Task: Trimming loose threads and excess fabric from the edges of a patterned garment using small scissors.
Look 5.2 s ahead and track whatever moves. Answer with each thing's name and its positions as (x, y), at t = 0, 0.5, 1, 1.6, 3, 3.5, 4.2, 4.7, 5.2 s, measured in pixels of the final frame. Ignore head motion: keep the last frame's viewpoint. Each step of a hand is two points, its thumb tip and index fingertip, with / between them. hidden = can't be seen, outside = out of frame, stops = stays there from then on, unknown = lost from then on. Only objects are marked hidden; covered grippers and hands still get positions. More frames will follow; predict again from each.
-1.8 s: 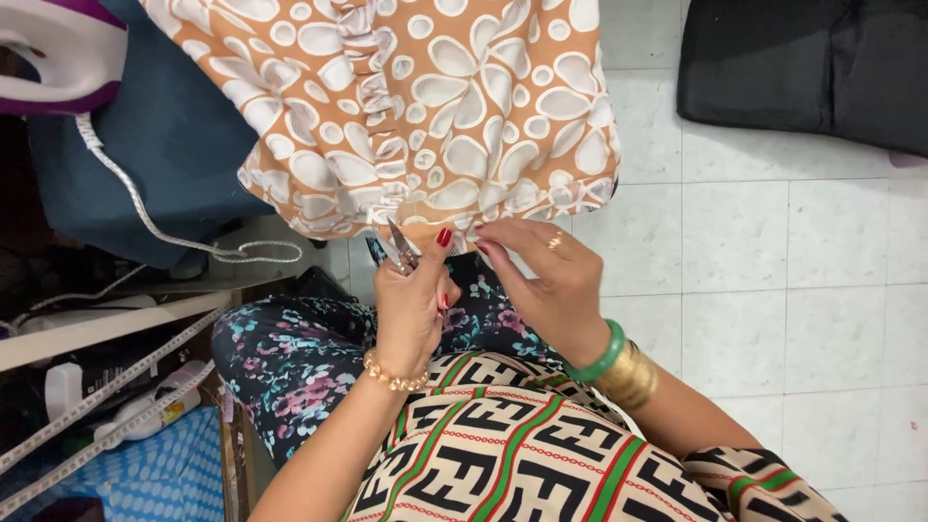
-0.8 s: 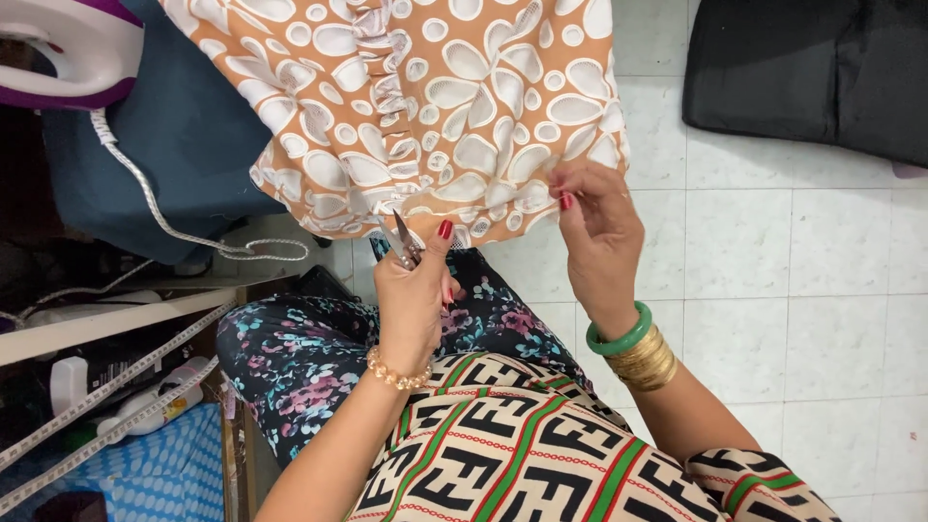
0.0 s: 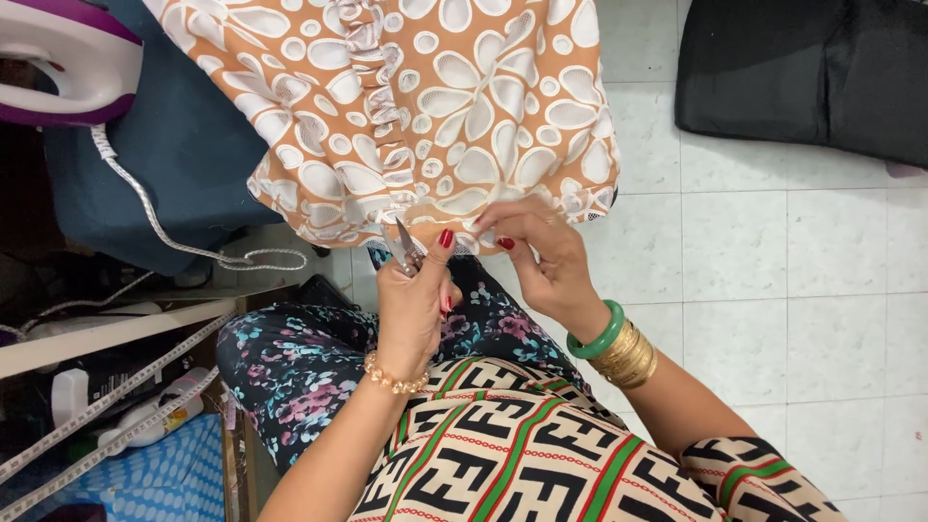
orange floral garment: (418, 116) (418, 110) (421, 112) (424, 84) (408, 70) (407, 69) (409, 70) (406, 72) (404, 63)
small metal thread snips: (406, 248) (378, 250) (393, 234) (412, 214) (401, 161) (407, 161) (403, 158) (400, 164) (425, 163)
left hand: (447, 234)/(442, 275) (416, 234)/(425, 254) (418, 321)/(432, 329) (446, 208)/(454, 193) (433, 172)/(432, 184) (449, 166)/(445, 180) (439, 166)/(438, 179) (433, 168)/(436, 178) (451, 177)/(455, 180)
right hand: (499, 228)/(486, 244) (520, 258)/(543, 279) (508, 212)/(490, 219) (526, 176)/(505, 174) (509, 156)/(485, 102) (475, 179)/(464, 172) (515, 174)/(513, 163) (505, 148)/(490, 163) (501, 153)/(490, 130)

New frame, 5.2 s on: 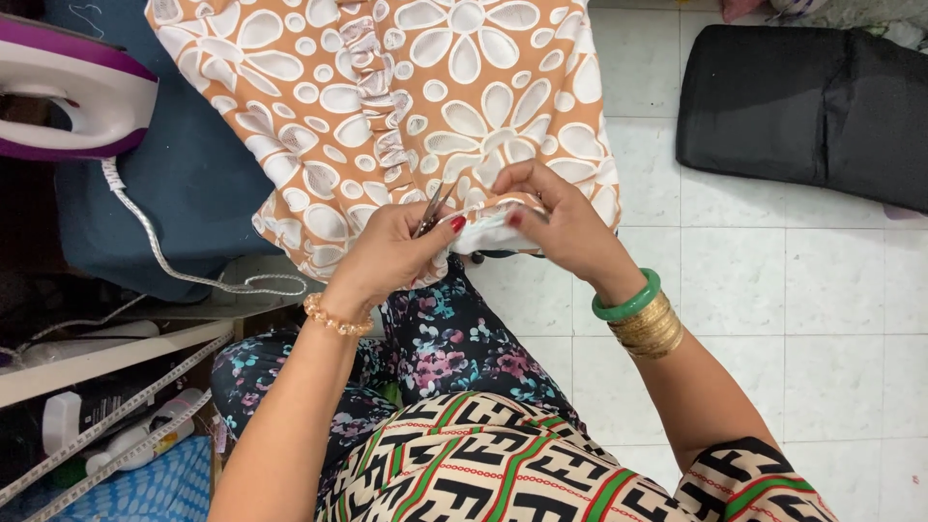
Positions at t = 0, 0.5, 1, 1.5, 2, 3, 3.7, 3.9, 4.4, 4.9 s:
orange floral garment: (415, 119) (416, 122) (417, 120) (420, 125) (417, 128) (419, 126) (436, 151) (432, 155) (439, 155) (447, 158)
small metal thread snips: (431, 212) (423, 210) (429, 204) (435, 207) (440, 208) (438, 214) (416, 327) (410, 355) (440, 272) (448, 275)
left hand: (456, 227)/(459, 229) (444, 229)/(452, 227) (455, 219)/(455, 222) (458, 220)/(459, 229) (466, 221)/(465, 231) (466, 226)/(469, 230) (439, 312)/(469, 298) (441, 345)/(449, 362) (486, 259)/(470, 283) (495, 269)/(484, 295)
right hand: (507, 209)/(497, 185) (498, 229)/(486, 173) (510, 206)/(504, 169) (489, 231)/(484, 227) (490, 227)/(485, 223) (517, 221)/(495, 227) (541, 238)/(514, 233) (520, 278)/(514, 261) (503, 297)/(501, 303) (517, 272)/(521, 255)

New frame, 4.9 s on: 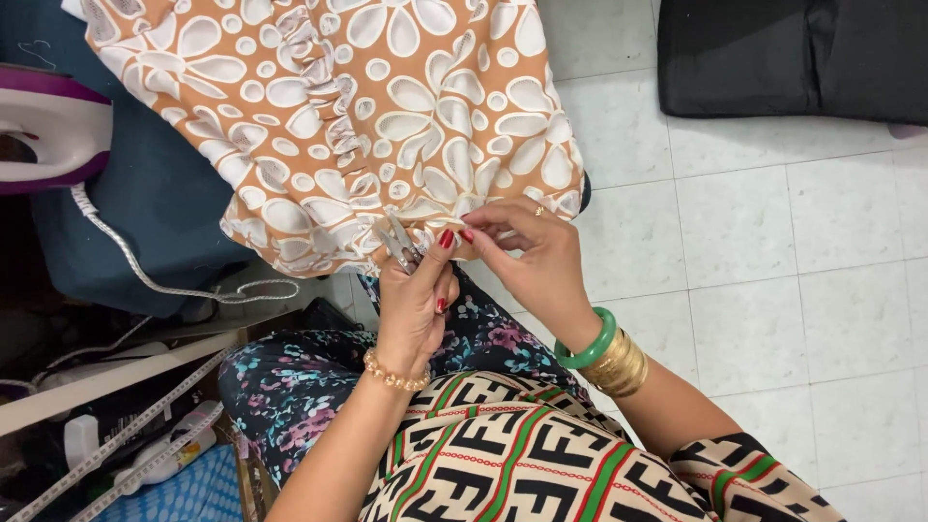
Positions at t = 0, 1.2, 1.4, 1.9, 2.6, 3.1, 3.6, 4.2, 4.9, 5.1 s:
orange floral garment: (377, 128) (362, 128) (361, 130) (359, 131) (368, 132) (378, 131) (376, 132) (379, 100) (375, 107) (374, 109)
small metal thread snips: (402, 246) (385, 244) (385, 243) (374, 242) (388, 251) hidden hidden (184, 177) stops
left hand: (448, 234)/(440, 261) (438, 228)/(435, 243) (440, 230)/(437, 254) (432, 222)/(425, 252) (428, 241)/(425, 260) (295, 280)/(322, 306) (196, 150)/(136, 160) (462, 211)/(482, 193) (459, 178)/(465, 171) (459, 180)/(464, 174)
right hand: (467, 233)/(465, 215) (462, 227)/(454, 215) (458, 225)/(451, 219) (489, 215)/(484, 208) (558, 225)/(541, 222) (515, 222)/(507, 225) (528, 215)/(519, 231) (518, 186)/(511, 182) (484, 190)/(465, 137) (486, 190)/(463, 139)

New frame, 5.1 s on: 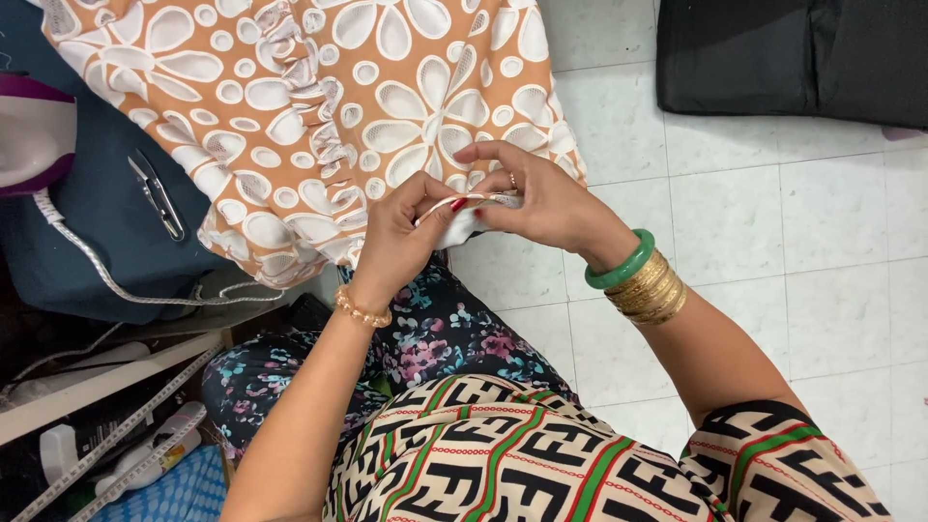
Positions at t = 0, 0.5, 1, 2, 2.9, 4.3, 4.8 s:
orange floral garment: (362, 128) (361, 130) (360, 132) (359, 135) (356, 135) (366, 151) (363, 142)
left hand: (452, 201)/(458, 195) (458, 197)/(461, 193) (448, 187)/(452, 220) (462, 189)/(466, 223) (448, 183)/(446, 218) (491, 275)/(486, 279) (495, 278)/(488, 264)
right hand: (481, 216)/(458, 159) (510, 205)/(480, 136) (488, 219)/(479, 211) (479, 218)/(479, 214) (517, 193)/(510, 198) (502, 278)/(495, 245) (502, 271)/(492, 235)

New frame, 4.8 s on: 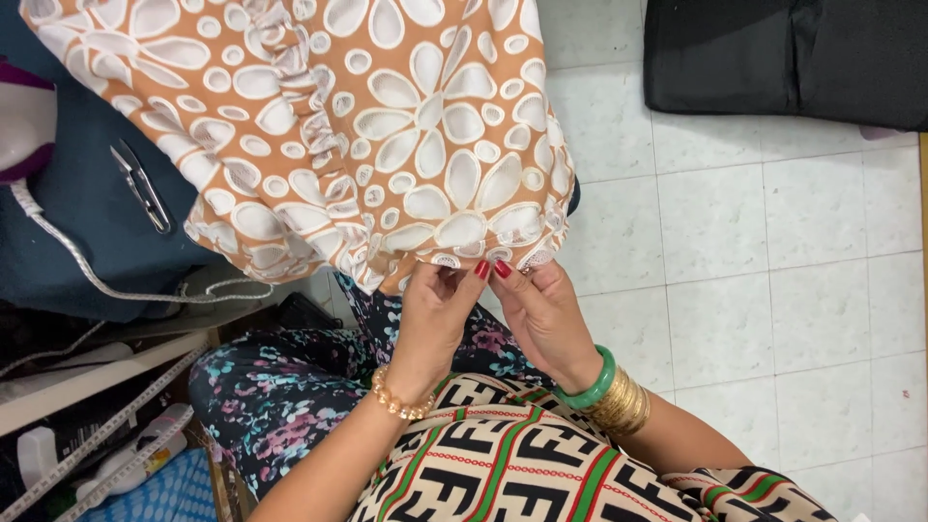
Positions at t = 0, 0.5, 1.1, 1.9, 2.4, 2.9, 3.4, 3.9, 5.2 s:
left hand: (489, 268)/(482, 254) (472, 261)/(472, 250) (470, 256)/(469, 251) (467, 253)/(469, 252) (457, 251)/(458, 253) (455, 249)/(459, 258) (452, 253)/(455, 261) (446, 272)/(446, 265) (476, 277)/(493, 276)
right hand: (496, 260)/(486, 225) (513, 254)/(507, 245) (504, 247)/(494, 240) (502, 240)/(492, 235) (522, 223)/(515, 233) (498, 244)/(467, 246) (524, 288)/(522, 292) (494, 255)/(491, 256) (519, 215)/(512, 222)

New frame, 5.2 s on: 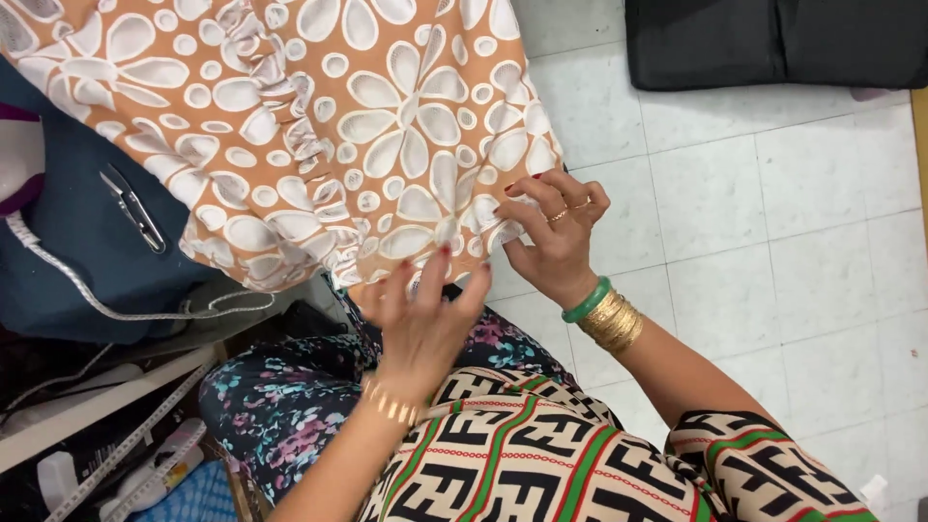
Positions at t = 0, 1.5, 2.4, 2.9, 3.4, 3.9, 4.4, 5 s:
orange floral garment: (336, 133) (326, 113) (322, 119) (324, 119) (322, 129) (323, 127) (301, 109) (299, 111)
left hand: (467, 271)/(483, 269) (398, 165)/(408, 199) (398, 167)/(405, 205) (401, 180)/(417, 194) (398, 191)/(420, 209) (421, 201)/(422, 204) (404, 180)/(416, 201) (401, 190)/(410, 210)
right hand: (506, 207)/(499, 214) (422, 176)/(409, 116) (415, 181)/(406, 177) (431, 192)/(439, 148) (441, 216)/(414, 137) (443, 194)/(420, 135) (430, 195)/(408, 107) (442, 199)/(408, 112)

